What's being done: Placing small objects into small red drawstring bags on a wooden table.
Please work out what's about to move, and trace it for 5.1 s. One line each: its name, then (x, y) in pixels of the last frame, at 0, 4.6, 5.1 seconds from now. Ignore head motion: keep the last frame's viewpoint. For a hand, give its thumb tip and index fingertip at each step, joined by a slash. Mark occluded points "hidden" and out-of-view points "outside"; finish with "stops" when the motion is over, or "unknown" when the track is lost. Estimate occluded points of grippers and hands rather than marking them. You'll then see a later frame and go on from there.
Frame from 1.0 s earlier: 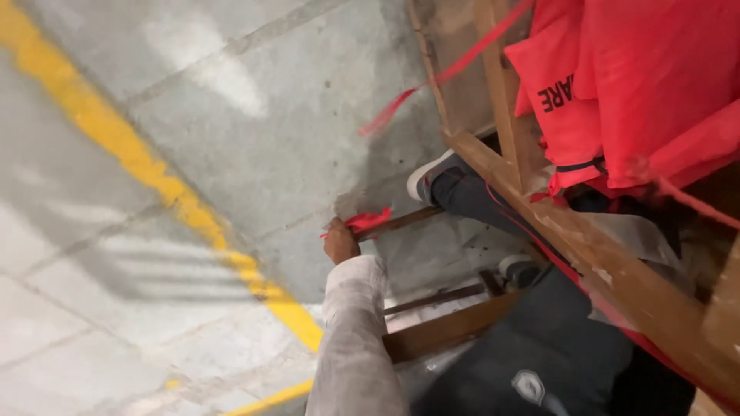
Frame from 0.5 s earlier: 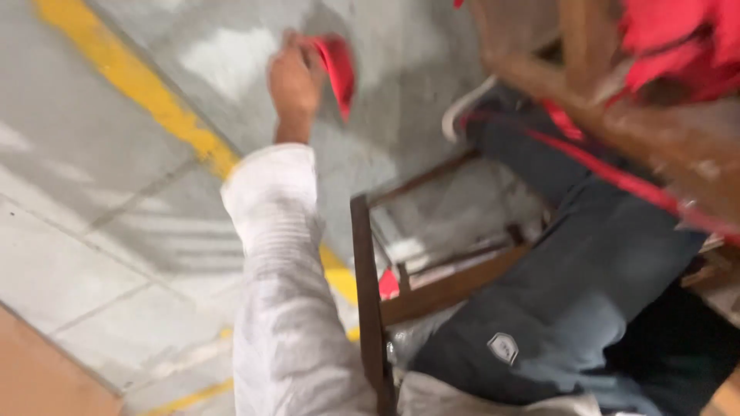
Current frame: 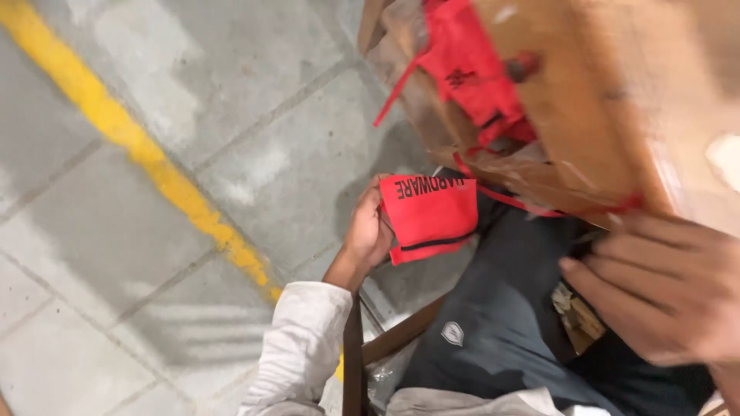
red HARDWARE zip pouch: hidden (369, 328) (350, 294)
right hand: (583, 278)/(557, 240) (400, 376)/(403, 375) (365, 359)/(370, 354)

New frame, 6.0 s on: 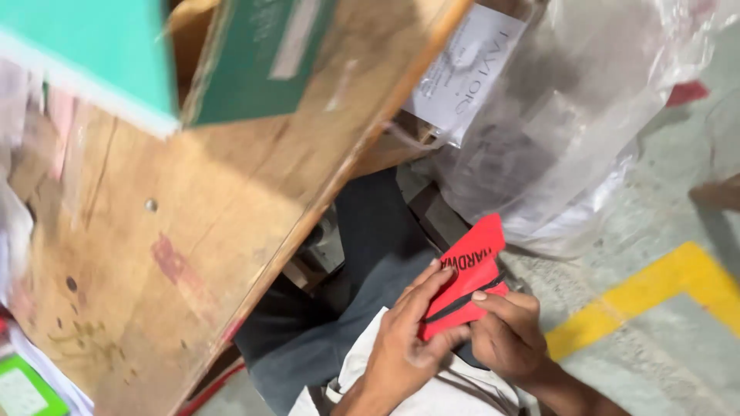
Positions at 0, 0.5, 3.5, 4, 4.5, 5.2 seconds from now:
red HARDWARE zip pouch: (465, 278) (370, 395) hidden hidden hidden hidden
left hand: (469, 344)/(445, 270) outside/(315, 411) (157, 392)/(156, 389) outside/(102, 414) outside (65, 390)/(30, 394)
right hand: (481, 316)/(479, 318) (415, 371)/(405, 343) (15, 78)/(14, 69) outside outside outside

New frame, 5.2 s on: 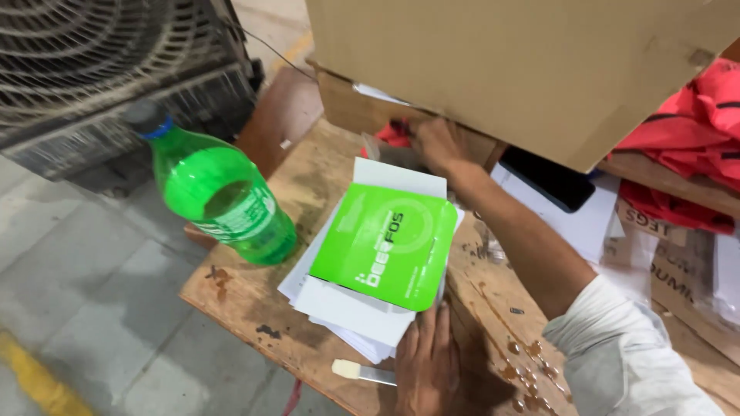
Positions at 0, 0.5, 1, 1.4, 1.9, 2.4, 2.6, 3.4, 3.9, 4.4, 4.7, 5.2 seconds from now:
crumpled red pouch with ribbon tail: (395, 133) (427, 103) (606, 220) (578, 392) (546, 389) (484, 269) (484, 351) (594, 401) (513, 352) (585, 335) (484, 262) (499, 330)
left hand: (450, 341)/(440, 307) (442, 336)/(427, 305) (448, 334)/(436, 305) (510, 406)/(514, 384) outside/(466, 406) outside/(465, 410) outside/(460, 413) outside outside outside outside outside
right hand: (417, 140)/(409, 133) (440, 67)/(439, 72) (658, 199)/(656, 206) (597, 345)/(589, 340) (504, 401)/(492, 354) (444, 279)/(431, 258) (447, 388)/(427, 351) outside/(573, 383) (490, 373)/(485, 334) (561, 350)/(565, 315) (466, 279)/(467, 252) (498, 350)/(479, 319)

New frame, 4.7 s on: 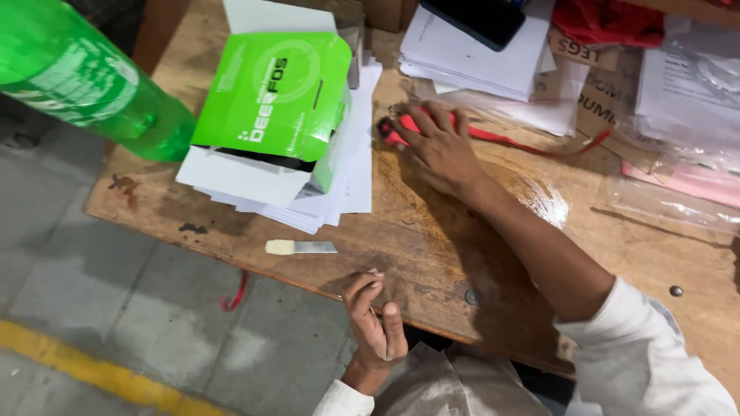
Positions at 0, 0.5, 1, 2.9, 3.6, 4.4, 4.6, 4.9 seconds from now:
crumpled red pouch with ribbon tail: (419, 126) (434, 190) (479, 297) (726, 291) (388, 132) (408, 213) (409, 279) (440, 233)
left hand: (391, 305)/(379, 284) (475, 343)/(468, 298) (418, 376)/(429, 368) (363, 335)/(373, 323) (320, 386)/(338, 381) (312, 383)/(329, 371) (316, 375)/(331, 368) (342, 352)/(347, 351)
right hand: (403, 149)/(402, 120) (437, 210)/(416, 184) (469, 331)/(454, 292) (683, 288)/(703, 269) (373, 159)/(367, 129) (413, 246)/(401, 213) (423, 301)/(394, 281) (478, 202)/(444, 191)

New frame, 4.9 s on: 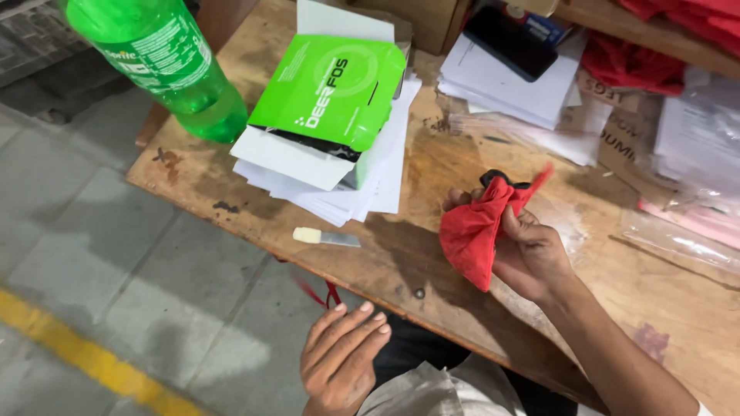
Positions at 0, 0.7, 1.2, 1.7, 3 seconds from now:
crumpled red pouch with ribbon tail: (476, 231) (464, 46) (447, 28) (395, 6) outside
left hand: (379, 327)/(385, 327) (424, 284)/(427, 284) (436, 290)/(439, 291) (437, 287)/(437, 289) (413, 267)/(413, 253)
right hand: (511, 209)/(480, 198) (481, 24)/(486, 21) (462, 29)/(469, 25) outside (476, 77)/(475, 68)

